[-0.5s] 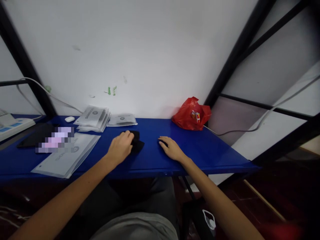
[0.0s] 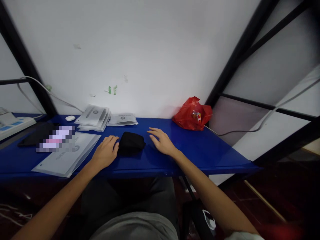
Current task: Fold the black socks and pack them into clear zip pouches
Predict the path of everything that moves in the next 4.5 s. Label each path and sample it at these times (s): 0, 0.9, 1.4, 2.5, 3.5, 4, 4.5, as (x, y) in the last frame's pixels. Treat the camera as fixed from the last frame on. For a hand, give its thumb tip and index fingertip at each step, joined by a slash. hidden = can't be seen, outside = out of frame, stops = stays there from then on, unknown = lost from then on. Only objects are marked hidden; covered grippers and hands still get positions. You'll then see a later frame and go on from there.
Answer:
black sock: (131, 143) (130, 141) (125, 141) (164, 142) (161, 142) (158, 139) (156, 137)
frosted zip pouch with logo: (67, 154) (67, 154) (62, 154) (126, 141) (123, 140) (124, 139) (127, 139)
left hand: (118, 143)/(120, 139) (110, 144)/(114, 139) (89, 147)/(91, 150) (130, 138)/(135, 141) (115, 146)/(115, 148) (117, 145)/(117, 148) (118, 144)/(119, 146)
right hand: (151, 136)/(146, 132) (132, 141)/(128, 137) (125, 143)/(123, 136) (139, 149)/(136, 147) (160, 154)/(162, 141) (160, 147)/(160, 140) (157, 145)/(157, 135)

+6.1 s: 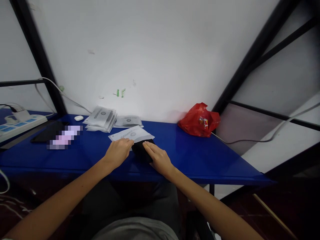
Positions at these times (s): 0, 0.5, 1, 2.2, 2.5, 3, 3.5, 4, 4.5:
frosted zip pouch with logo: (131, 137) (142, 142) (141, 144) (139, 145) (139, 144) (139, 143) (136, 144) (136, 144) (132, 141)
left hand: (131, 144)/(131, 148) (140, 148)/(141, 151) (134, 149)/(137, 149) (127, 158)/(129, 158) (128, 158)/(129, 156) (123, 153)/(128, 155) (124, 148)/(126, 149) (128, 148)/(132, 151) (118, 142)/(120, 145)
right hand: (152, 157)/(141, 144) (143, 150)/(139, 148) (144, 148)/(136, 140) (147, 161)/(143, 157) (144, 158)/(143, 156) (141, 154)/(141, 150) (138, 150)/(137, 152) (133, 150)/(129, 150) (147, 148)/(143, 148)

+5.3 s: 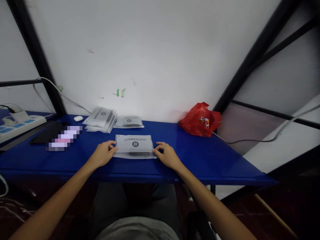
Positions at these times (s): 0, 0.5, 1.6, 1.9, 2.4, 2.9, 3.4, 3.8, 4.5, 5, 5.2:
frosted zip pouch with logo: (134, 146) (141, 127) (143, 123) stops
left hand: (118, 146)/(117, 144) (125, 125)/(129, 121) (144, 123)/(142, 118) (137, 127)/(134, 122) (131, 130)/(130, 123) (130, 130)/(129, 124) (131, 130)/(130, 124) (129, 131)/(129, 124) (112, 123)/(112, 121) (111, 124)/(110, 121) (110, 123)/(109, 122)
right hand: (154, 150)/(154, 153) (159, 131)/(158, 133) (147, 125)/(148, 120) (150, 125)/(151, 120) (153, 128)/(153, 125) (153, 129)/(153, 126) stops

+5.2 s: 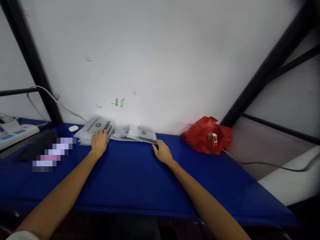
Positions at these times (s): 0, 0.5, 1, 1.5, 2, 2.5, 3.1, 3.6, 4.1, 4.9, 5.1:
frosted zip pouch with logo: (94, 129) (88, 141) (129, 161) (131, 159) (130, 156) (129, 154) (132, 154) (137, 152) (136, 153) (137, 153) (139, 154)
left hand: (105, 136)/(105, 134) (101, 136)/(102, 138) (120, 171)/(126, 169) (119, 168)/(120, 169) (132, 165)/(136, 165) (140, 164)/(141, 161) (140, 163)/(138, 164) (126, 160)/(125, 160) (126, 161)/(124, 161) (115, 162)/(113, 163) (118, 164)/(115, 166)
right hand: (154, 145)/(154, 141) (155, 143)/(154, 139) (145, 172)/(146, 161) (152, 168)/(147, 168) (152, 165)/(149, 165) (152, 163)/(150, 165) (153, 164)/(150, 165) (157, 158)/(154, 160) (156, 159)/(154, 160) (160, 157)/(157, 158) (163, 154)/(160, 155)

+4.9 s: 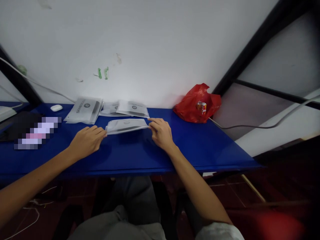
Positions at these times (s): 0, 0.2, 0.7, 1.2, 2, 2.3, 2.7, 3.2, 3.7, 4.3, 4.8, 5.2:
frosted zip pouch with logo: (127, 126) (129, 126) (131, 131) (129, 139) (131, 145) (134, 147) (101, 134) (84, 128) (72, 138) stops
black sock: hidden hidden hidden hidden (143, 144) (145, 141) (138, 134) (136, 134) (136, 134) (136, 134) (133, 132) (133, 132)
left hand: (104, 135)/(104, 137) (108, 137)/(106, 139) (132, 126)/(133, 124) (130, 129)/(121, 135) (120, 127)/(122, 128) (119, 128)/(119, 131) (92, 110)/(93, 115) (112, 118)/(112, 115) (117, 128)/(117, 123) (116, 123)/(118, 119) (149, 144)/(145, 138) (141, 133)/(143, 136)
right hand: (150, 127)/(147, 129) (153, 124)/(150, 125) (154, 129)/(152, 130) (150, 137)/(146, 136) (139, 137)/(142, 134) (139, 139)/(137, 135) (149, 133)/(150, 135) (150, 126)/(150, 121) (157, 129)/(158, 123) stops

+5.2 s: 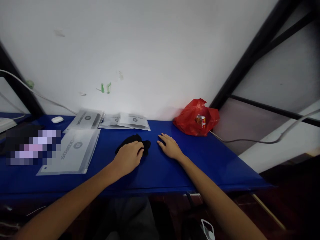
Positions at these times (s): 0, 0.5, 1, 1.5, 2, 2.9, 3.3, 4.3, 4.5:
black sock: (133, 146) (127, 152) (128, 148) (134, 149) (136, 140) (135, 145) (135, 145) (133, 155) (132, 155)
left hand: (141, 148)/(143, 150) (121, 149)/(116, 146) (104, 137)/(104, 138) (117, 143)/(118, 143) (116, 128)/(117, 130) (118, 151)/(117, 149) (116, 146)/(115, 148) (122, 142)/(120, 134) (121, 142)/(120, 134)
right hand: (158, 141)/(158, 135) (158, 140)/(157, 136) (153, 154)/(149, 151) (151, 143)/(152, 141) (156, 133)/(155, 133) (148, 150)/(147, 148) (151, 148)/(151, 150) (155, 145)/(156, 138) (154, 145)/(155, 138)

